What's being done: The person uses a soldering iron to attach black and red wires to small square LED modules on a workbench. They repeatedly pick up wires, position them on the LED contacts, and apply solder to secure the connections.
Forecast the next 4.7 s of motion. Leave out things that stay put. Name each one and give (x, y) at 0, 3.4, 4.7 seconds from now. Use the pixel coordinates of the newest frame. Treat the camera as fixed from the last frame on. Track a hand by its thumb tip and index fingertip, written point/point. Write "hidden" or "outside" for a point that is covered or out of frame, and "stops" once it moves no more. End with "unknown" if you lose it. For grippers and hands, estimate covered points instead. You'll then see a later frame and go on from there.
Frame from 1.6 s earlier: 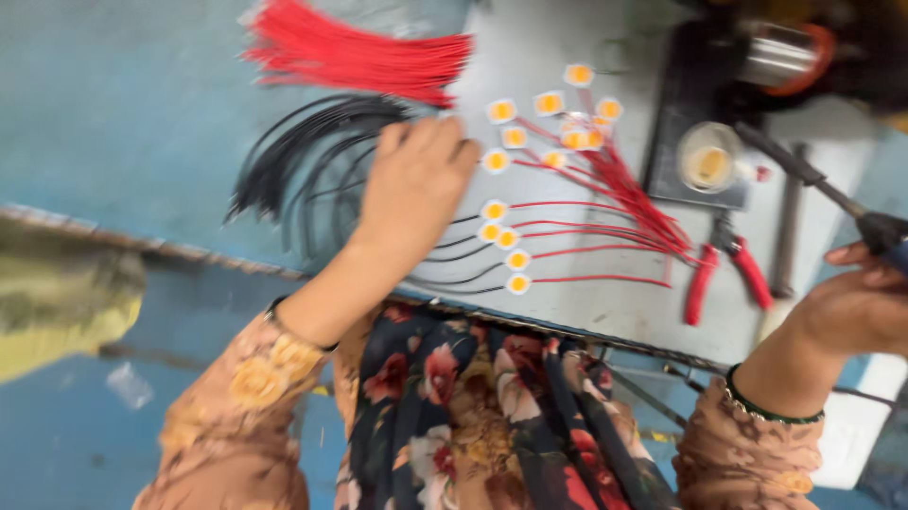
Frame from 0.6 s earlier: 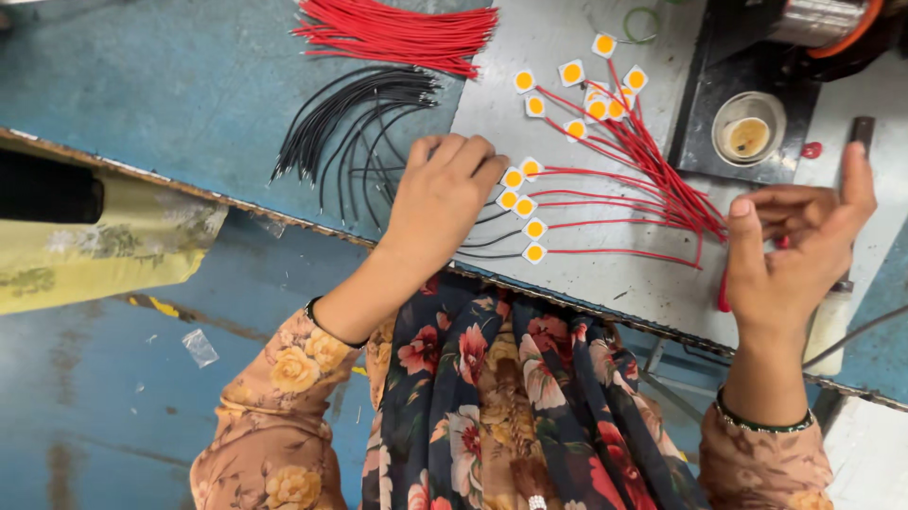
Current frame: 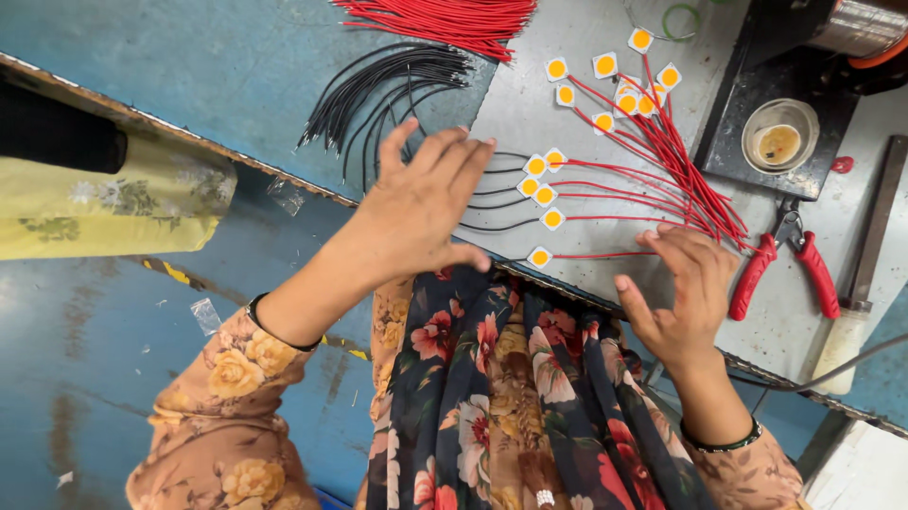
left hand: (482, 260)/(486, 146) (320, 16)/outside (523, 202)/(540, 190)
right hand: (612, 272)/(647, 241) (655, 215)/(665, 210) (703, 198)/(703, 180)

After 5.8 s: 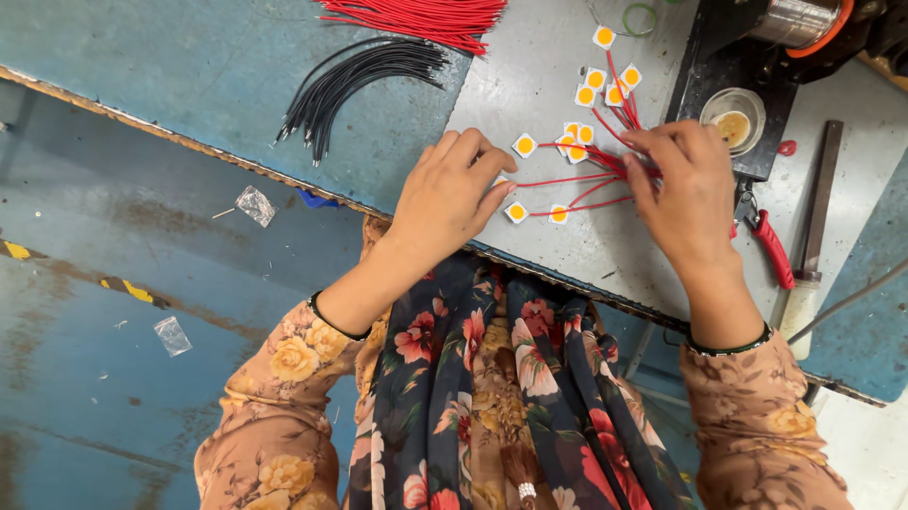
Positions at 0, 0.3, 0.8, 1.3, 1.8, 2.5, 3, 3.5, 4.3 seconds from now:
LED module with red wire: hidden hidden hidden (556, 135) (533, 134) (504, 134) (523, 128) (529, 136) (529, 136)
left hand: (510, 191)/(509, 171) (549, 151)/(558, 128) (559, 150)/(564, 138) (549, 155)/(563, 129) (531, 133)/(540, 107) (570, 74)/(581, 60) (510, 124)/(520, 98) (498, 144)/(526, 134) (489, 149)/(520, 124)
right hand: (628, 158)/(629, 144) (614, 198)/(617, 184) (582, 248)/(585, 236) (584, 242)/(587, 232) (584, 245)/(586, 234) (588, 240)/(592, 231) (572, 146)/(579, 131) (615, 129)/(622, 103) (597, 165)/(599, 156)

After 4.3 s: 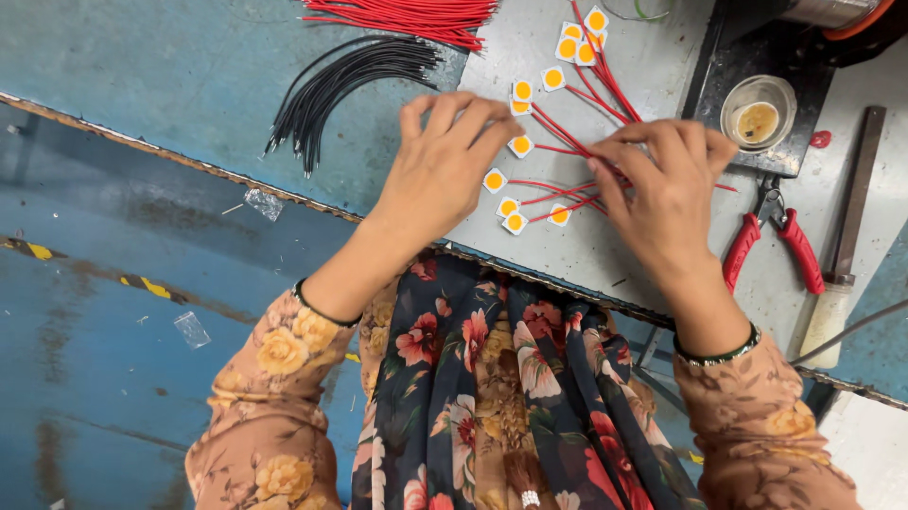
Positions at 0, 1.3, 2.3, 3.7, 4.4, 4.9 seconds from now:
LED module with red wire: (508, 207) (508, 207) (501, 197) stops
LED module with red wire: (519, 105) (509, 118) (509, 118) (506, 133) (508, 113) (508, 113)
left hand: (480, 155)/(512, 128) (490, 125)/(515, 101) (510, 222)/(523, 202) (484, 164)/(495, 142) (461, 154)/(470, 121) (398, 54)/(389, 34)
right hand: (597, 166)/(600, 157) (572, 183)/(580, 146) (564, 234)/(565, 226) (574, 232)/(578, 213) (576, 231)/(581, 215) (691, 230)/(698, 219)

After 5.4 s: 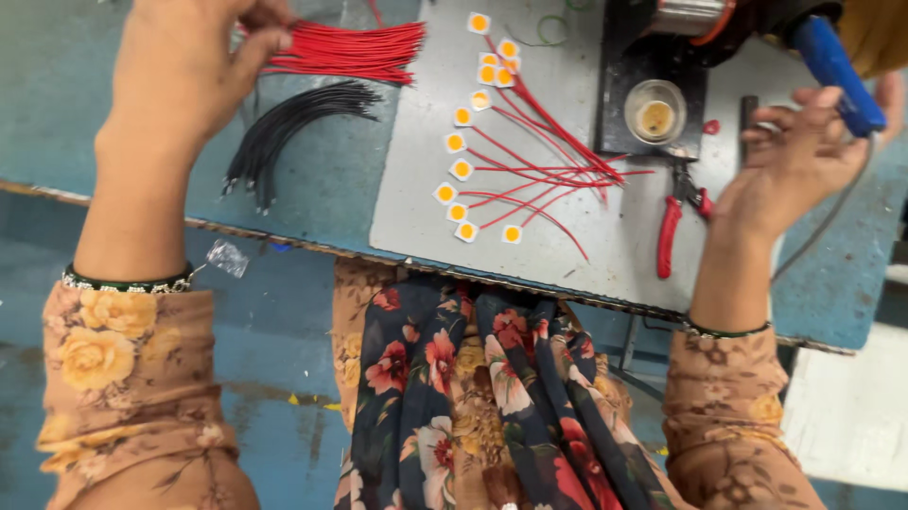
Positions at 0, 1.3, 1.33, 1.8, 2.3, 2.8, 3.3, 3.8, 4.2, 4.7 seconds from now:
blue-handled soldering iron: (819, 45) hidden hidden (640, 289) (582, 286) (570, 279) (543, 283) (576, 271) (551, 270) (526, 285)
black wire: (255, 93) (397, 252) (399, 253) (395, 253) (392, 251) (385, 251) (379, 257) (371, 264) stops
left hand: (292, 52)/(283, 39) (458, 259)/(451, 250) (458, 262)/(453, 253) (459, 262)/(451, 257) (458, 259)/(449, 256) (456, 257)/(448, 255) (455, 256)/(444, 256) stops
right hand: (827, 105)/(864, 90) (856, 290)/(821, 260) (856, 290)/(821, 260) (676, 327)/(682, 280) (594, 326)/(601, 276) (580, 318)/(587, 270) (540, 316)/(550, 274) (585, 294)/(593, 259) (550, 290)/(566, 262) (515, 315)/(529, 277)

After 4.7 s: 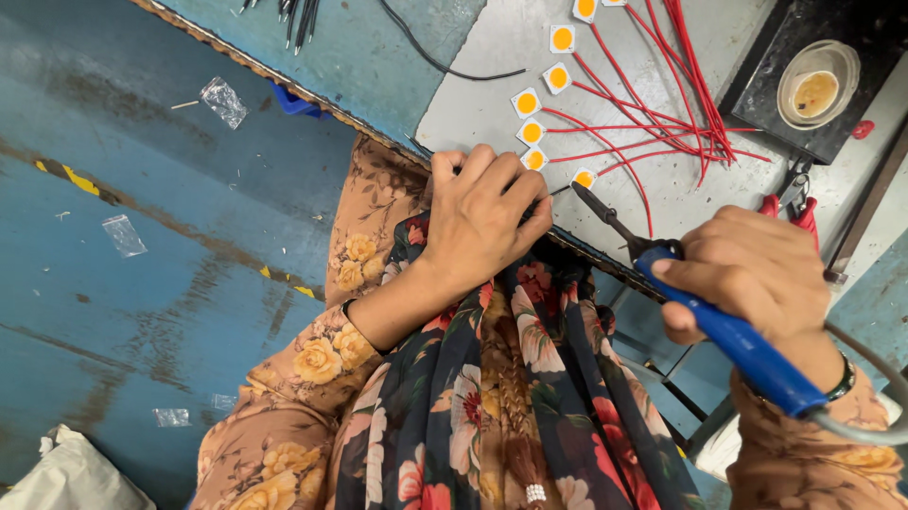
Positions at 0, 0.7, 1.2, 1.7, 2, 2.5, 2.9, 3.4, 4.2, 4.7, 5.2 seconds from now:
blue-handled soldering iron: (667, 272) (773, 278) outside outside (903, 222) (829, 242) (725, 252) (694, 254) (665, 244) (673, 247) (663, 248)
black wire: (487, 194) (484, 196) (504, 213) stops
black wire: (428, 60) (428, 60) (428, 60) (409, 43) (430, 44) (424, 111) (426, 150) (436, 150) stops
left hand: (547, 199)/(535, 197) (543, 196)/(531, 193) (541, 194)/(527, 172) (472, 62)/(471, 62) (502, 74)/(496, 65) (507, 130)/(497, 115) (514, 172)/(510, 160) (516, 179)/(512, 164) stops
right hand: (645, 303)/(669, 262) (852, 328)/(832, 274) outside/(884, 268) outside/(893, 255) outside/(853, 270) outside/(845, 235) (753, 296)/(758, 236) (704, 289)/(712, 233) (658, 264)/(682, 225) (672, 267)/(691, 226) (661, 266)/(679, 228)

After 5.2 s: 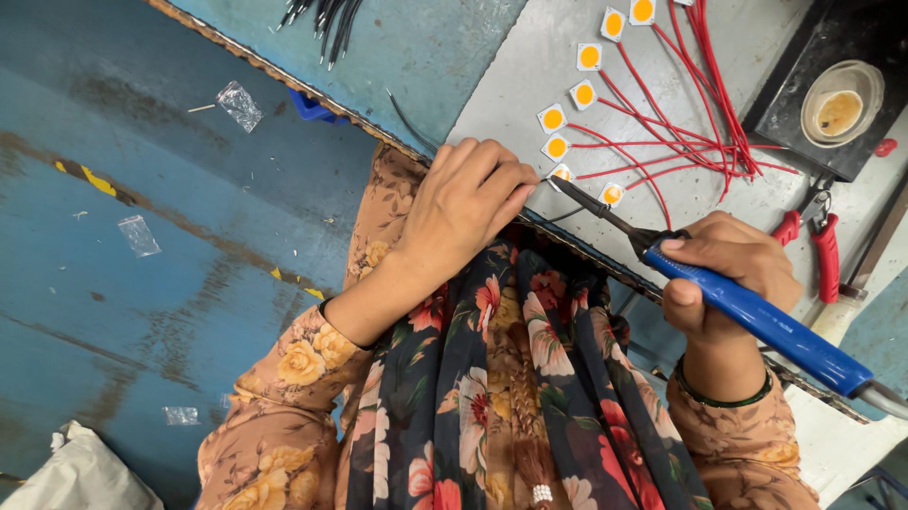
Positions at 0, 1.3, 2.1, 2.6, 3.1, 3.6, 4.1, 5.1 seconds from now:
blue-handled soldering iron: (675, 261) (727, 269) (671, 254) (639, 262) (700, 260) (659, 257) (627, 283) (747, 244)
black wire: (451, 159) (448, 161) (445, 163) (443, 164) (445, 161) (445, 161) (445, 162) (432, 161)
left hand: (528, 191)/(526, 179) (526, 190)/(523, 178) (526, 190)/(521, 179) (524, 188)/(519, 180) (525, 185)/(518, 178) (525, 185)/(518, 178) (525, 181)/(514, 178) (515, 176)/(506, 168)
right hand: (674, 279)/(691, 241) (740, 304)/(778, 246) (681, 274)/(697, 228) (618, 267)/(642, 246) (707, 283)/(722, 232) (663, 272)/(680, 240) (600, 280)/(621, 266) (800, 265)/(791, 225)

